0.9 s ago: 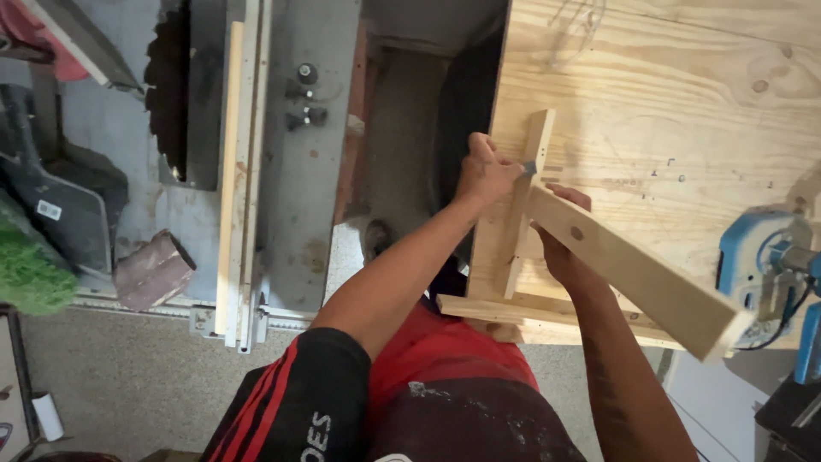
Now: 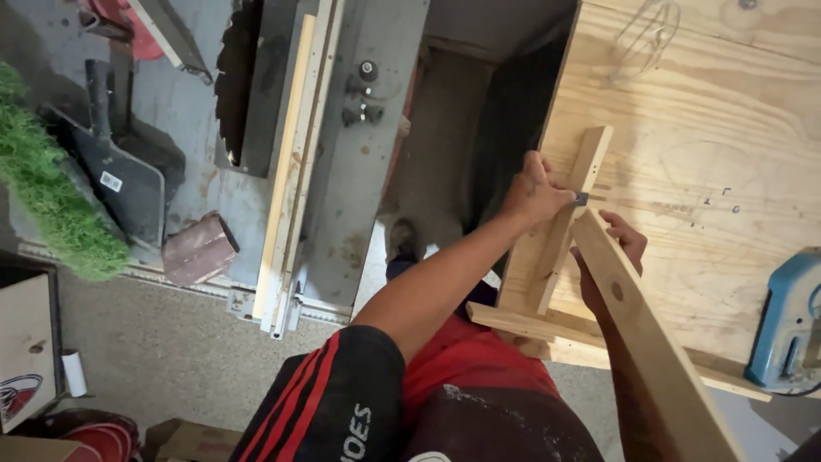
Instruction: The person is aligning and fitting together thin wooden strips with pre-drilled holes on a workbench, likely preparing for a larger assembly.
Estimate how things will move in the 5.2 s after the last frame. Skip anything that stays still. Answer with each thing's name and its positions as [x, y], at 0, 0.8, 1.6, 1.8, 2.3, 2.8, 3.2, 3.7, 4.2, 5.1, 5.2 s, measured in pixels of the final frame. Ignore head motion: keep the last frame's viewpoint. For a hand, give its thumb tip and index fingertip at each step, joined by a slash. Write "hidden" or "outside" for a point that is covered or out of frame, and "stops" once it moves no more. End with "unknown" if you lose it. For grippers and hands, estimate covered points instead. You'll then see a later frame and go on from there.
long wooden plank with a knot: [648, 331] [651, 327] [614, 339] [613, 337] [624, 332] [621, 335] [621, 336] [624, 335] [624, 334] [741, 204] [725, 210]
small gray metal piece: [581, 199] [581, 201] [585, 208] [585, 208] [583, 207] [599, 162] stops
left hand: [570, 197]/[547, 171] [574, 201]/[549, 172] [580, 208]/[554, 174] [580, 208]/[555, 175] [578, 206]/[551, 172] [594, 155]/[565, 123] [594, 158]/[568, 131] [592, 156]/[567, 128] [591, 157]/[562, 125] stops
right hand: [572, 241]/[614, 234] [569, 239]/[611, 228] [566, 240]/[606, 240] [568, 238]/[608, 238] [565, 241]/[605, 235] [572, 245]/[608, 242] [575, 238]/[609, 236] [578, 239]/[611, 237] [579, 241]/[613, 236] [606, 187]/[644, 153] [606, 188]/[641, 154]

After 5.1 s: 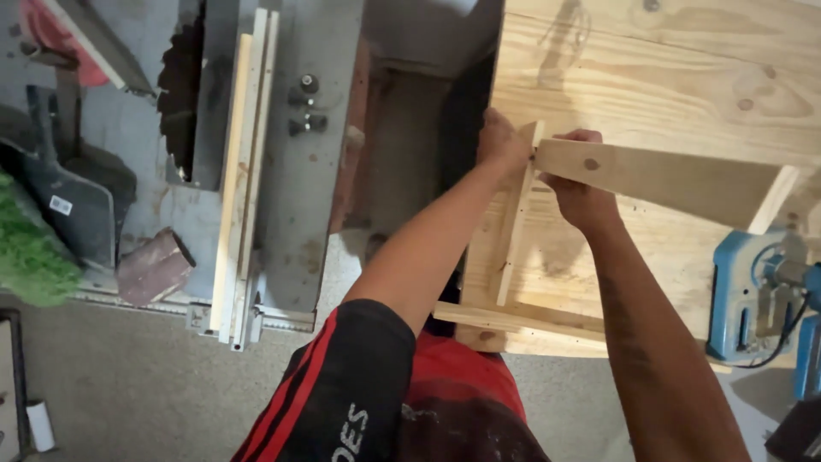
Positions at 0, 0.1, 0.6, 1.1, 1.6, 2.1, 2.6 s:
long wooden plank with a knot: [657, 178] [645, 185] [650, 198] [650, 176] [648, 160] [639, 153] [660, 191]
left hand: [531, 147]/[496, 117] [531, 152]/[497, 119] [531, 152]/[497, 127] [531, 153]/[505, 141] [530, 154]/[503, 139] [530, 153]/[503, 137] [525, 151]/[494, 132]
right hand: [541, 175]/[569, 140] [541, 175]/[567, 142] [537, 176]/[563, 145] [541, 173]/[564, 140] [539, 171]/[557, 139] [539, 170]/[553, 144] [616, 268]/[650, 249]

